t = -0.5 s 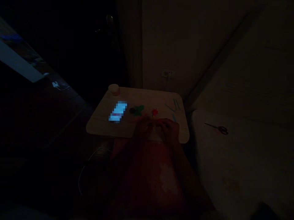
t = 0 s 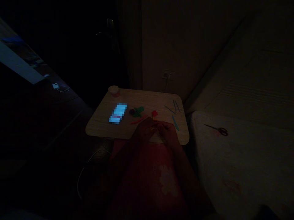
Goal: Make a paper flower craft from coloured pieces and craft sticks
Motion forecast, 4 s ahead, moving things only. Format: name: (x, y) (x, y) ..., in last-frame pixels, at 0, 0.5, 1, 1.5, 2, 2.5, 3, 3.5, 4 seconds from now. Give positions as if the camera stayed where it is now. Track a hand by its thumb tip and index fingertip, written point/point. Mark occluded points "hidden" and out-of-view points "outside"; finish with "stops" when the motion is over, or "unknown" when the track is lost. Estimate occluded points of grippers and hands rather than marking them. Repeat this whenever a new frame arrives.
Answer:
left hand: (158, 129)/(160, 125) (155, 128)/(155, 128) (155, 127)/(155, 130) (153, 128)/(153, 127) (154, 129)/(156, 130) (153, 130)/(150, 137) (151, 123)/(149, 129) (150, 126)/(149, 134) (150, 124)/(149, 127)
right hand: (157, 124)/(156, 129) (155, 125)/(157, 131) (157, 124)/(156, 132) (155, 126)/(155, 126) (155, 127)/(155, 128) (157, 125)/(158, 137) (156, 126)/(156, 128) (157, 126)/(157, 130) (157, 126)/(156, 124)

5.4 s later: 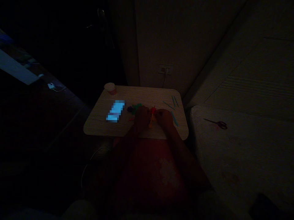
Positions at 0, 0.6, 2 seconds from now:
red paper flower: (153, 111) (154, 106) (156, 104)
thin red craft strip: (152, 117) (153, 111) (156, 109)
left hand: (150, 112)/(151, 115) (155, 112)/(152, 107) (157, 110)/(156, 107)
right hand: (156, 113)/(155, 114) (157, 111)/(155, 110) (157, 108)/(162, 108)

